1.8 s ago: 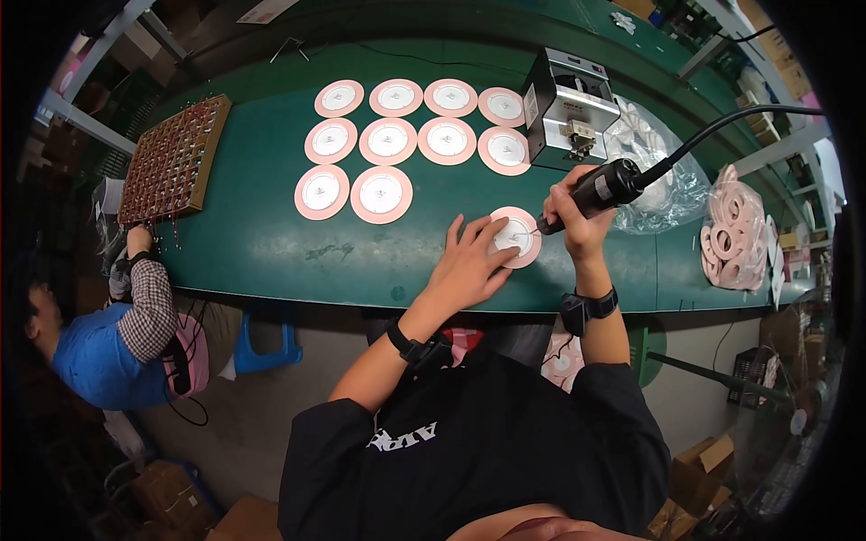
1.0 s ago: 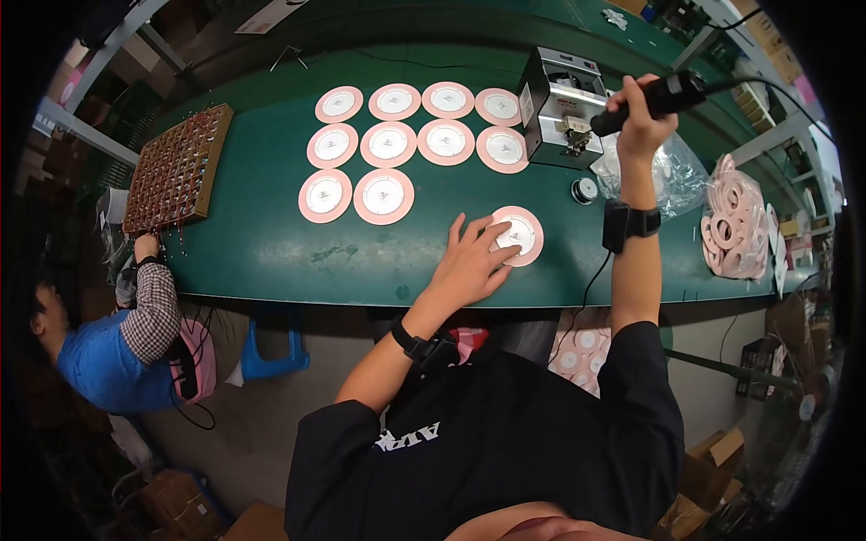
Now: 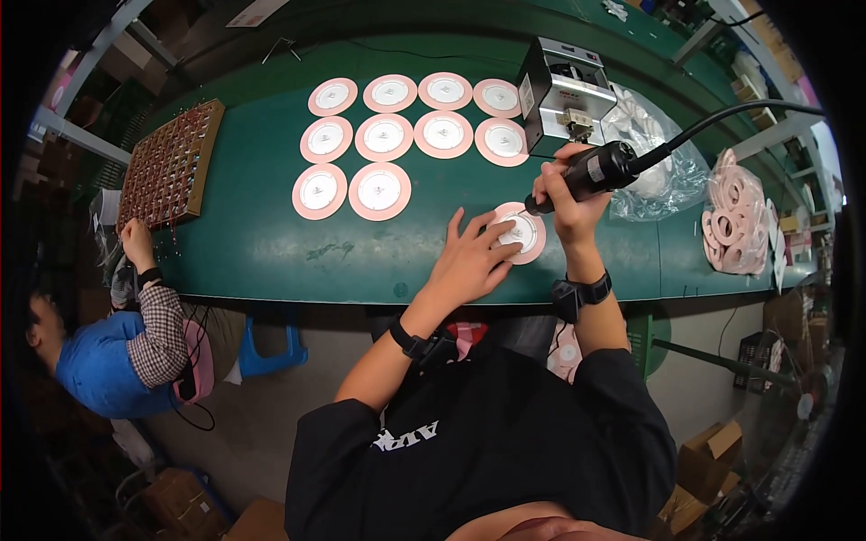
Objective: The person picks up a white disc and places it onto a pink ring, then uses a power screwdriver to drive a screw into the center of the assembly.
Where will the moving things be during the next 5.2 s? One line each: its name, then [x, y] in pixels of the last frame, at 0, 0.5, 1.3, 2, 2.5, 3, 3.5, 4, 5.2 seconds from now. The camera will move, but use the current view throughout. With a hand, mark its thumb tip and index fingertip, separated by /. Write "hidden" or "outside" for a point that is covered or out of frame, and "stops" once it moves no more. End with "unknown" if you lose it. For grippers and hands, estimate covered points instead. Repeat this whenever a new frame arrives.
black power screwdriver: [590, 174] [571, 158] [644, 246] [707, 274] [635, 84] [638, 231] [624, 229] [624, 222] [614, 184]
pink ring with white disc: [379, 191] [379, 191] [379, 191] [405, 198] [527, 238] stops
pink ring with white disc: [319, 191] [319, 191] [319, 191] [344, 204] [471, 212] stops
left hand: [506, 264]/[517, 249] [507, 264]/[517, 248] [508, 267]/[518, 249] [388, 238]/[374, 210] [492, 269]/[498, 240] [499, 270]/[509, 239] stops
right hand: [543, 169]/[558, 153] [524, 160]/[539, 155] [604, 233]/[621, 209] [687, 245]/[707, 225] [606, 74]/[615, 75] [602, 215]/[620, 195] [582, 219]/[601, 204] [587, 212]/[605, 198] [571, 174]/[586, 164]

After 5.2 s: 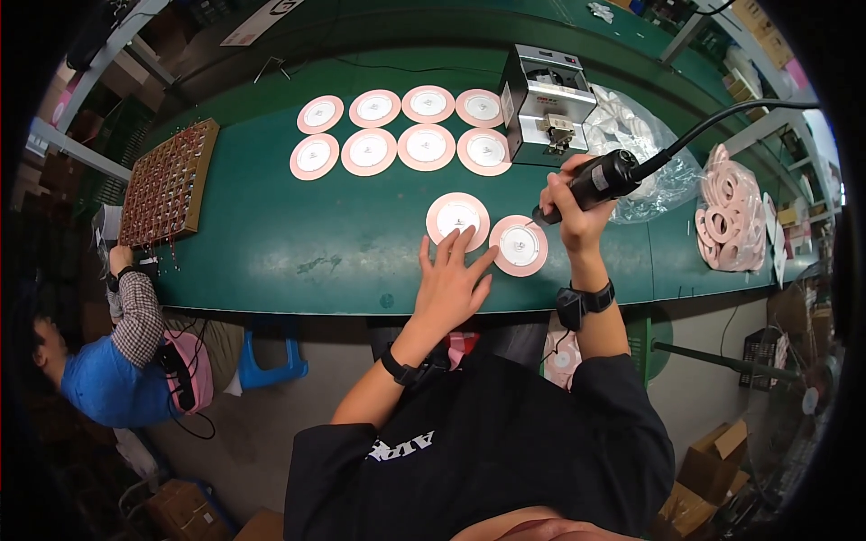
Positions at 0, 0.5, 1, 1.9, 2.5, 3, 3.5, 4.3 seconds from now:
black power screwdriver: [593, 184] [577, 177] [627, 128] [598, 242] [586, 229] [583, 217] [610, 103] [623, 91]
right hand: [548, 177]/[564, 166] [534, 180]/[550, 171] [593, 110]/[607, 99] [560, 235]/[575, 213] [544, 227]/[561, 214] [547, 212]/[559, 195] [589, 76]/[601, 78] [599, 65]/[610, 70]

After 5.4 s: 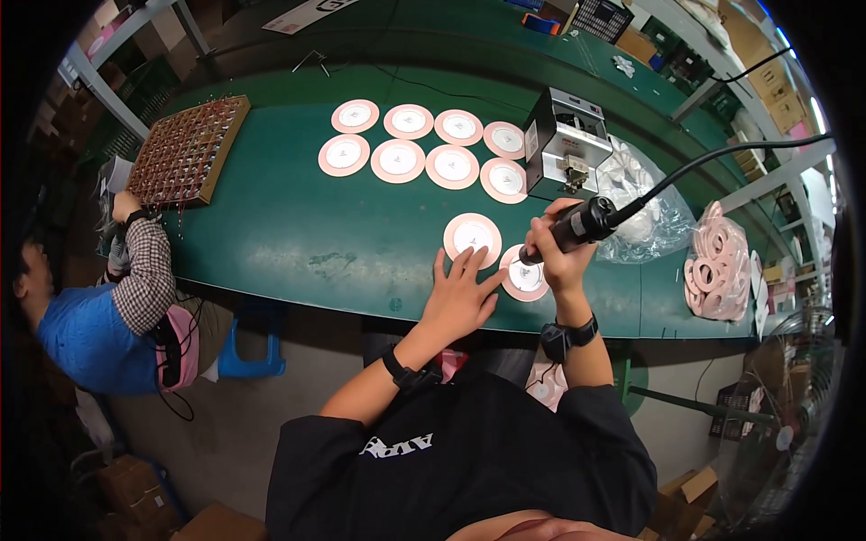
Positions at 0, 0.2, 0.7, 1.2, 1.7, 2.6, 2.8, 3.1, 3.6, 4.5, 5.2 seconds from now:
black power screwdriver: [574, 227] [567, 223] [569, 218] [585, 183] [636, 141] [595, 239] [594, 239] [593, 240] [583, 239] [650, 168] [623, 240]
pink ring with white disc: [525, 272] [525, 272] [525, 272] [557, 315] hidden hidden hidden hidden hidden hidden hidden
pink ring with white disc: [472, 241] [472, 241] [472, 241] [472, 241] [477, 243] [505, 259] [518, 264] stops
right hand: [531, 223]/[549, 209] [527, 223]/[544, 212] [526, 222]/[543, 214] [543, 188]/[555, 171] [610, 121]/[622, 117] [558, 230]/[575, 215] [557, 229]/[576, 215] [554, 233]/[572, 217] [545, 233]/[563, 221] [616, 149]/[633, 142] [592, 226]/[610, 213]

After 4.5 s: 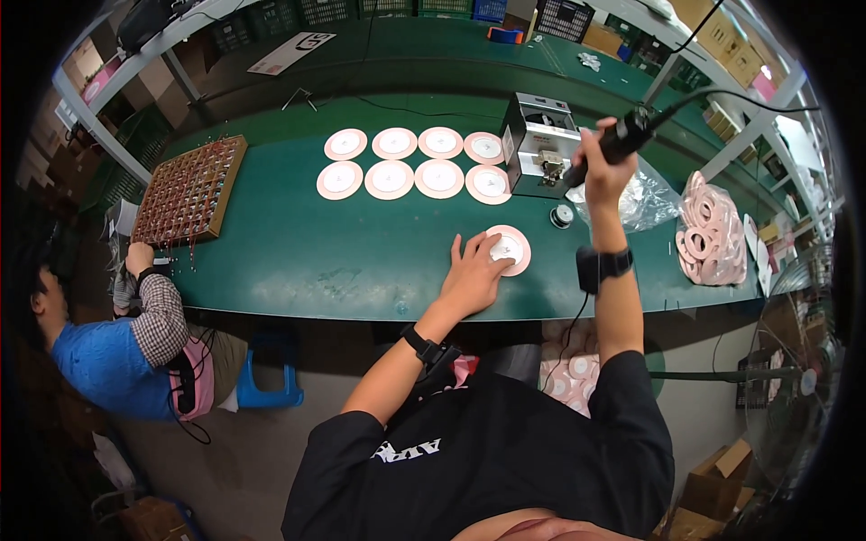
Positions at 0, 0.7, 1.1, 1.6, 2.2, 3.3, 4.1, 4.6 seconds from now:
black power screwdriver: [613, 145] [600, 213] [612, 259] [599, 257] [591, 255] [591, 177] [555, 209] [604, 154]
pink ring with white disc: [505, 250] [505, 250] [505, 250] [505, 250] [505, 250] [516, 266] stops
left hand: [499, 277]/[509, 263] [504, 283]/[514, 267] [496, 284]/[511, 275] [497, 289]/[510, 283] [499, 289]/[510, 282] [505, 296]/[510, 281] stops
right hand: [580, 134]/[593, 125] [569, 206]/[584, 192] [584, 248]/[600, 232] [565, 249]/[581, 236] [556, 249]/[573, 238] [557, 171]/[569, 159] [518, 213]/[533, 203] [574, 144]/[584, 133]

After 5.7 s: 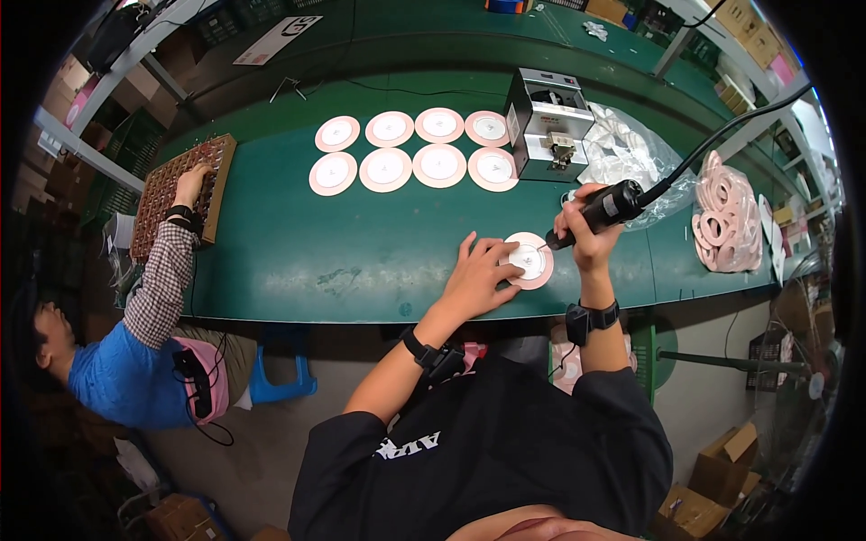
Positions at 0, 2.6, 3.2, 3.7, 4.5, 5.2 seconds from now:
black power screwdriver: [599, 211] hidden [608, 243] [607, 244] [593, 189] [603, 209]

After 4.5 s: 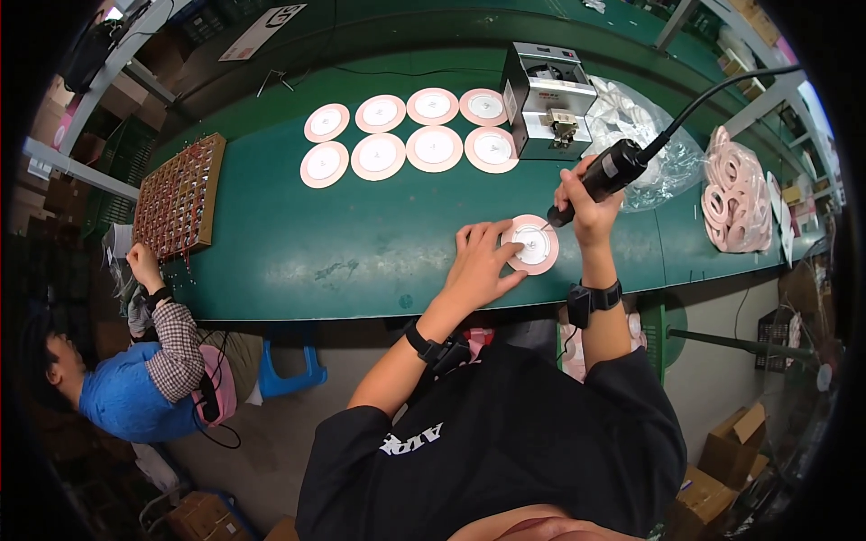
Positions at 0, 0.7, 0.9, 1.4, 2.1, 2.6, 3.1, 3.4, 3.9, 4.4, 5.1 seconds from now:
black power screwdriver: [601, 179] [612, 202] [652, 195] [673, 201] stops
pink ring with white disc: [529, 245] [529, 245] [529, 245] [593, 272] [601, 296] [622, 303] hidden hidden hidden hidden hidden
pink ring with white disc: [323, 164] [323, 164] [323, 164] [323, 164] [323, 164] [323, 164] [323, 164] [323, 164] [323, 164] [343, 211] [343, 213]
pink ring with white disc: [377, 156] [377, 156] [377, 156] [377, 156] [377, 156] [377, 156] [377, 156] [377, 156] [378, 158] [391, 212] [393, 214]
pink ring with white disc: [434, 149] [434, 149] [434, 149] [434, 149] [434, 149] [434, 149] [419, 154] [438, 157] [445, 200] [445, 200] [453, 218]
pink ring with white disc: [491, 149] [491, 149] [491, 149] [491, 149] [491, 149] [491, 149] [477, 152] [496, 156] [508, 203] [508, 203] [514, 231]
left hand: [521, 276]/[520, 250] [516, 276]/[516, 248] [517, 277]/[520, 247] [557, 301]/[578, 273] [570, 304]/[578, 285] [562, 300]/[558, 295] [475, 181]/[469, 146] [497, 195]/[491, 160] [426, 166]/[403, 133] [410, 241]/[396, 206] [506, 275]/[505, 239]
right hand: [564, 175]/[580, 169] [572, 174]/[584, 164] [614, 167]/[624, 156] [597, 262]/[619, 239] [604, 302]/[614, 290] [615, 301]/[624, 292] [625, 261]/[634, 258] [599, 247]/[607, 252] [596, 248]/[602, 253] [597, 249]/[603, 250] [605, 250]/[611, 248]

